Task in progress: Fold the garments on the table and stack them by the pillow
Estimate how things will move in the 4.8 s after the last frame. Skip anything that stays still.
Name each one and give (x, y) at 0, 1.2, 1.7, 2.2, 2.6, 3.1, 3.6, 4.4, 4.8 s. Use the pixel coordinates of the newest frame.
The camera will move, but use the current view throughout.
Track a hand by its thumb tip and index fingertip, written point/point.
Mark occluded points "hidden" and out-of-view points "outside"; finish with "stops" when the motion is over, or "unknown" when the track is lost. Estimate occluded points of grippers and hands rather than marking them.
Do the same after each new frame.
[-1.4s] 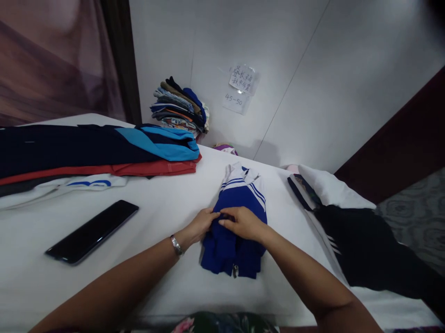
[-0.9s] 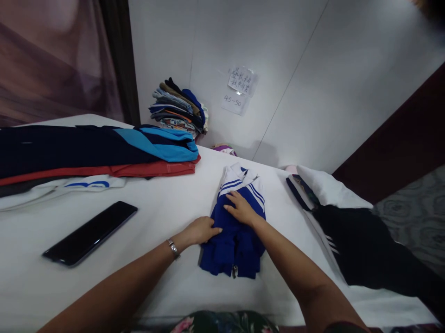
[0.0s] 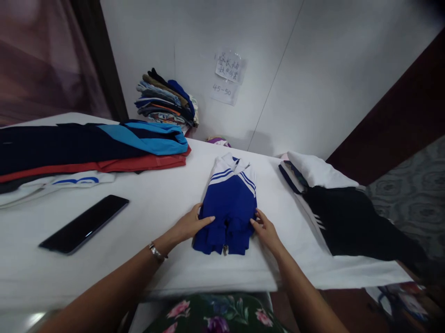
royal blue and white striped jacket: (228, 206) (193, 220) (198, 221) (218, 228) (222, 233) (222, 232) (219, 230) (223, 228) (222, 226)
right hand: (250, 220)/(254, 208) (247, 195)/(247, 192) (244, 178)/(249, 176) (285, 203)/(285, 205) (304, 222)/(301, 222) (277, 193)/(272, 190) (263, 192)/(260, 191) (295, 202)/(292, 199) (303, 240)/(299, 232)

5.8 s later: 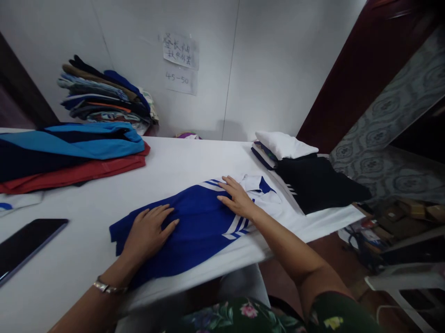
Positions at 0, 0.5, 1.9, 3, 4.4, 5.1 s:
royal blue and white striped jacket: (198, 220) (200, 223) (200, 230) (199, 227) (243, 199) (243, 204)
left hand: (177, 220)/(174, 210) (177, 221)/(174, 221) (123, 228)/(110, 222) (151, 228)/(117, 214) (244, 171)/(241, 165) (257, 191)/(253, 182)
right hand: (220, 198)/(217, 184) (235, 186)/(234, 191) (207, 211)/(205, 199) (196, 226)/(191, 208) (265, 178)/(250, 171) (279, 190)/(279, 183)

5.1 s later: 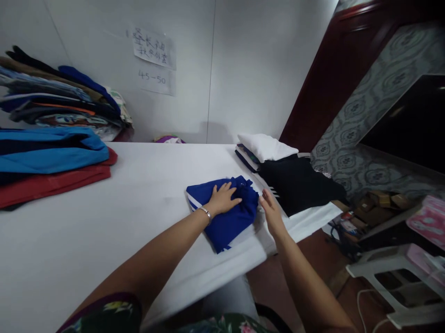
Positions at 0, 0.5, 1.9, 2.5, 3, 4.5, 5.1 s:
left hand: (240, 198)/(236, 187) (212, 180)/(209, 183) (231, 178)/(226, 184) (234, 190)/(231, 181) (224, 194)/(221, 183) (203, 195)/(195, 186) (209, 205)/(202, 192)
right hand: (260, 196)/(262, 187) (257, 201)/(268, 187) (241, 183)/(243, 178) (241, 183)/(242, 179) (242, 200)/(243, 191) (251, 240)/(257, 232) (247, 218)/(240, 222)

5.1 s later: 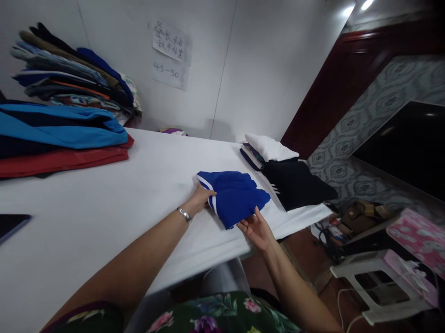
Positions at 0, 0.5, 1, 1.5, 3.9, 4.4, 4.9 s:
royal blue and white striped jacket: (234, 196) (230, 194) (226, 194) (229, 190) (298, 176) (293, 176) (289, 172)
left hand: (220, 193)/(213, 181) (211, 195)/(208, 179) (210, 195)/(208, 178) (218, 193)/(213, 175) (231, 199)/(228, 199) (233, 199)/(229, 201) (230, 202)/(231, 203)
right hand: (252, 206)/(246, 209) (248, 191)/(235, 193) (236, 188)/(228, 190) (246, 187)/(236, 186) (280, 159)/(280, 158) (305, 175)/(305, 174) unknown

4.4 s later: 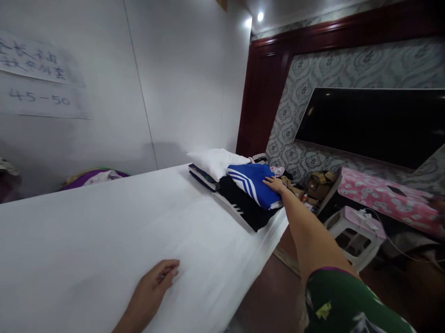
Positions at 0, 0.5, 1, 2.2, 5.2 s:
royal blue and white striped jacket: (254, 183) (258, 186) (262, 190) stops
left hand: (179, 268)/(179, 266) (178, 271)/(182, 269) (153, 299)/(162, 288) unknown

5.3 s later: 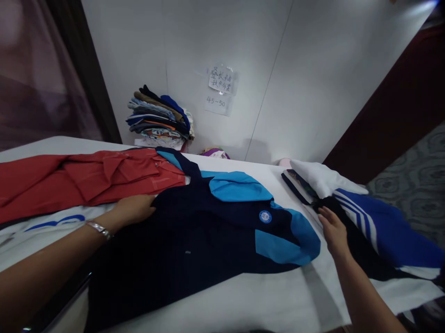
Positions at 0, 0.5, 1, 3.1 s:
navy and turquoise jacket: (205, 236) (203, 239) (204, 238) (230, 232)
left hand: (154, 208)/(155, 205) (188, 212)/(183, 207) (189, 211)/(184, 204) (215, 158)/(210, 159)
right hand: (318, 213)/(320, 206) (245, 203)/(242, 197) (272, 169)/(275, 164) (273, 165)/(274, 164)

